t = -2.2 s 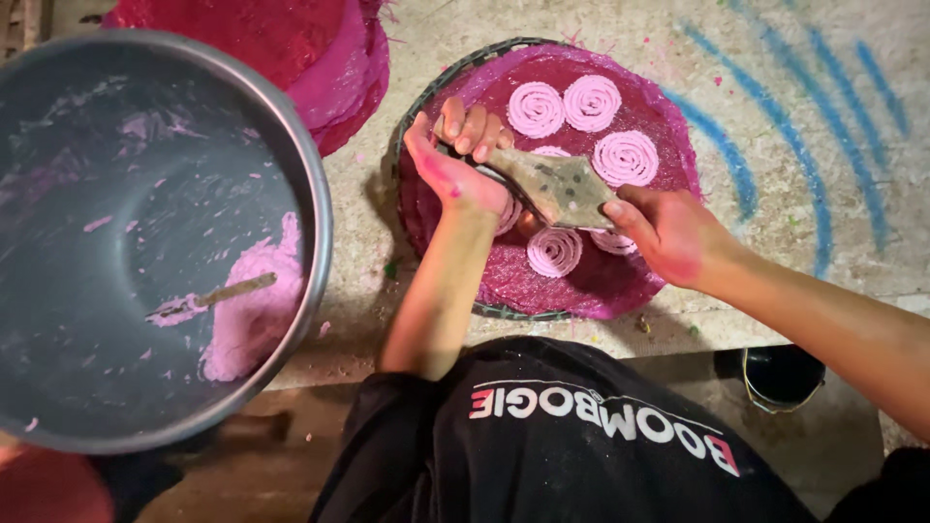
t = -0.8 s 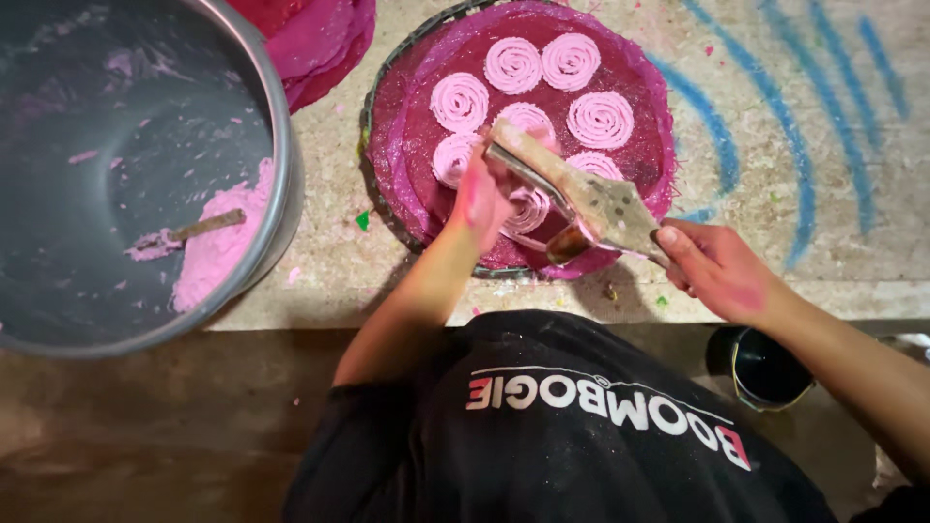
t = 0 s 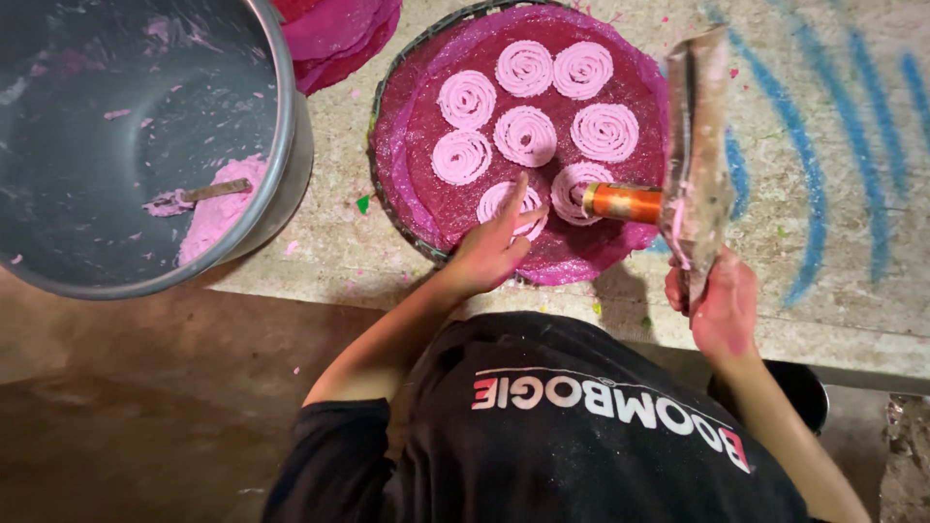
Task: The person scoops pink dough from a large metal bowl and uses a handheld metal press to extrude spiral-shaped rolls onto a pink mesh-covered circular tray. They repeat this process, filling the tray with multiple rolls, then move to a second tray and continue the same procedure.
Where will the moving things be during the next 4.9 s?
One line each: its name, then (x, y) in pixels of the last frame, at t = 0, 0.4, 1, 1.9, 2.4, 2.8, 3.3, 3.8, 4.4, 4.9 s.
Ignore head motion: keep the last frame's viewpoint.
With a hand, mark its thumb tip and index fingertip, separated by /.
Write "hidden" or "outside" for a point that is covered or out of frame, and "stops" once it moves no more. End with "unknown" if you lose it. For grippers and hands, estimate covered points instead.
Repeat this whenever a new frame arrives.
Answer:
handheld dough press: (689, 182) (734, 203) (757, 206) (562, 233) (341, 329) (345, 308) (349, 277) (378, 271) (475, 241) (529, 204)
round tray covered with pink mesh: (523, 142) (523, 142) (523, 142) (523, 142) (523, 142) (523, 142) (521, 146) (522, 140) (772, 131) (814, 128)
dark red mesh sheet with eight dough spirals: (526, 138) (526, 138) (526, 138) (526, 138) (526, 138) (526, 138) (528, 143) (531, 135) (808, 108) (913, 49)
left hand: (524, 241)/(516, 169) (522, 225)/(543, 191) (543, 213)/(538, 213) (525, 269)/(536, 192) (381, 313)/(365, 292) (390, 305)/(373, 279) (391, 292)/(377, 265) (412, 300)/(399, 269) (515, 243)/(501, 202) (564, 215)/(552, 170)
right hand: (733, 255)/(678, 262) (769, 280)/(705, 279) (777, 288)/(712, 279) (648, 261)/(600, 253) (549, 230)/(517, 212) (586, 226)/(563, 196) (663, 205)/(663, 187) (624, 209)/(616, 194) (813, 217)/(811, 198) (822, 213)/(823, 206)

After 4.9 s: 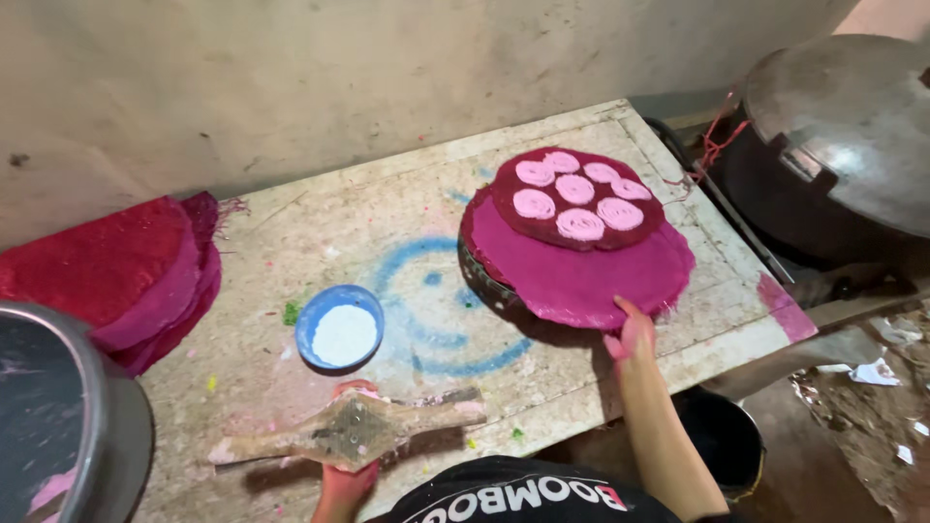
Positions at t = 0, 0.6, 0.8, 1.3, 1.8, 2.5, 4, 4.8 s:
handheld dough press: (352, 431) (287, 443) (228, 479) outside outside outside outside outside
round tray covered with pink mesh: (573, 250) (518, 348) (420, 330) (378, 330) (356, 345) stops
dark red mesh sheet with eight dough spirals: (575, 195) (576, 170) stops
flat dough scooping stick: hidden hidden hidden hidden hidden hidden (9, 487) outside
left hand: (386, 426)/(363, 391) (326, 415)/(303, 378) (276, 440)/(251, 403) (199, 510)/(178, 466) outside/(231, 486) outside outside outside
right hand: (614, 304)/(615, 296) (566, 422)/(564, 411) (498, 404)/(490, 395) (472, 362)/(473, 351) outside/(284, 500) outside (73, 514)/(77, 506) outside

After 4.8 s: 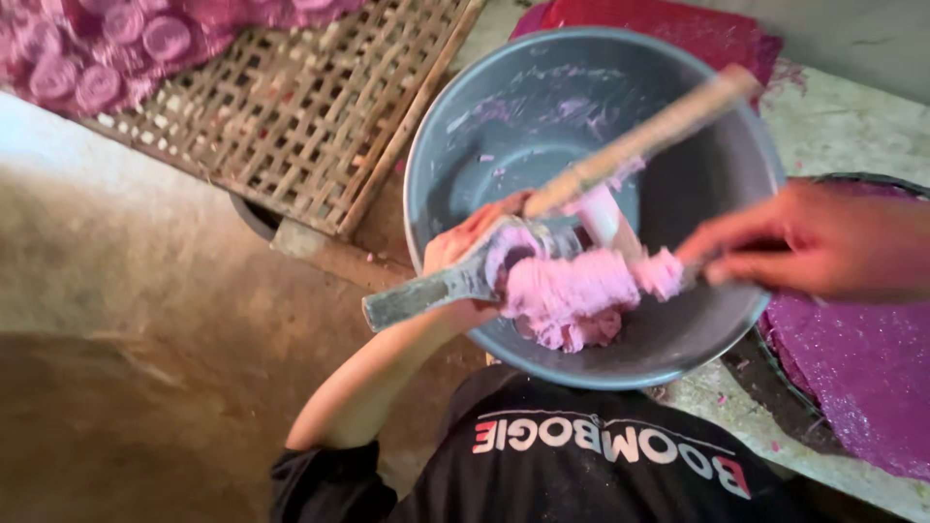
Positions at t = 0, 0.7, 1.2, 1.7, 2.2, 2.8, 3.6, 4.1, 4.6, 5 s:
handheld dough press: (511, 254) (532, 219) (502, 215) (499, 214) (460, 181) (511, 158) (787, 307) outside outside outside
flat dough scooping stick: (671, 272) (661, 229) (627, 226) (632, 240) (644, 193) (573, 203) (457, 280) stops
scoop of pink dough: (570, 286) (559, 228) (511, 219) (512, 221) (474, 186) (538, 154) hidden hidden hidden hidden
left hand: (520, 265)/(518, 189) (545, 248)/(531, 175) (530, 238)/(525, 206) (532, 238)/(511, 172) (495, 188)/(460, 145) (524, 164)/(498, 113) (730, 348)/(737, 301) outside outside (813, 227)/(839, 222)
right hand: (717, 277)/(687, 266) (639, 262)/(625, 241) (725, 250)/(687, 226) (727, 277)/(675, 234) (685, 242)/(663, 195) (612, 236)/(596, 208) outside outside outside outside

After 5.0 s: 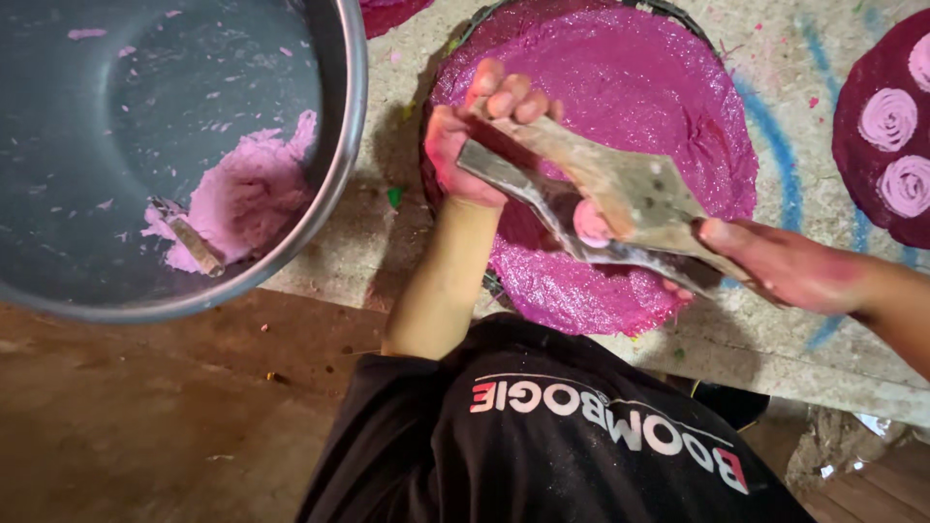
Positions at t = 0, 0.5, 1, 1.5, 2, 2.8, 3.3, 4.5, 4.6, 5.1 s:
handheld dough press: (618, 203) (585, 188) (601, 178) (628, 210) (567, 179) (630, 175) (538, 175) (629, 280) (633, 275) (722, 241)
left hand: (452, 112)/(481, 99) (418, 77)/(444, 88) (424, 58)/(456, 66) (444, 91)/(480, 100) (374, 63)/(413, 69) (457, 42)/(496, 48) (335, 60)/(373, 69) (532, 288)/(534, 258) (537, 291)/(533, 253) (542, 279)/(562, 218)
right hand: (708, 228)/(663, 265) (661, 223)/(638, 256) (677, 209)/(661, 241) (710, 239)/(692, 285) (643, 215)/(623, 243) (713, 212)/(681, 238) (608, 204)/(592, 230) (721, 313)/(654, 331) (721, 310)/(654, 325) (793, 315)/(687, 298)

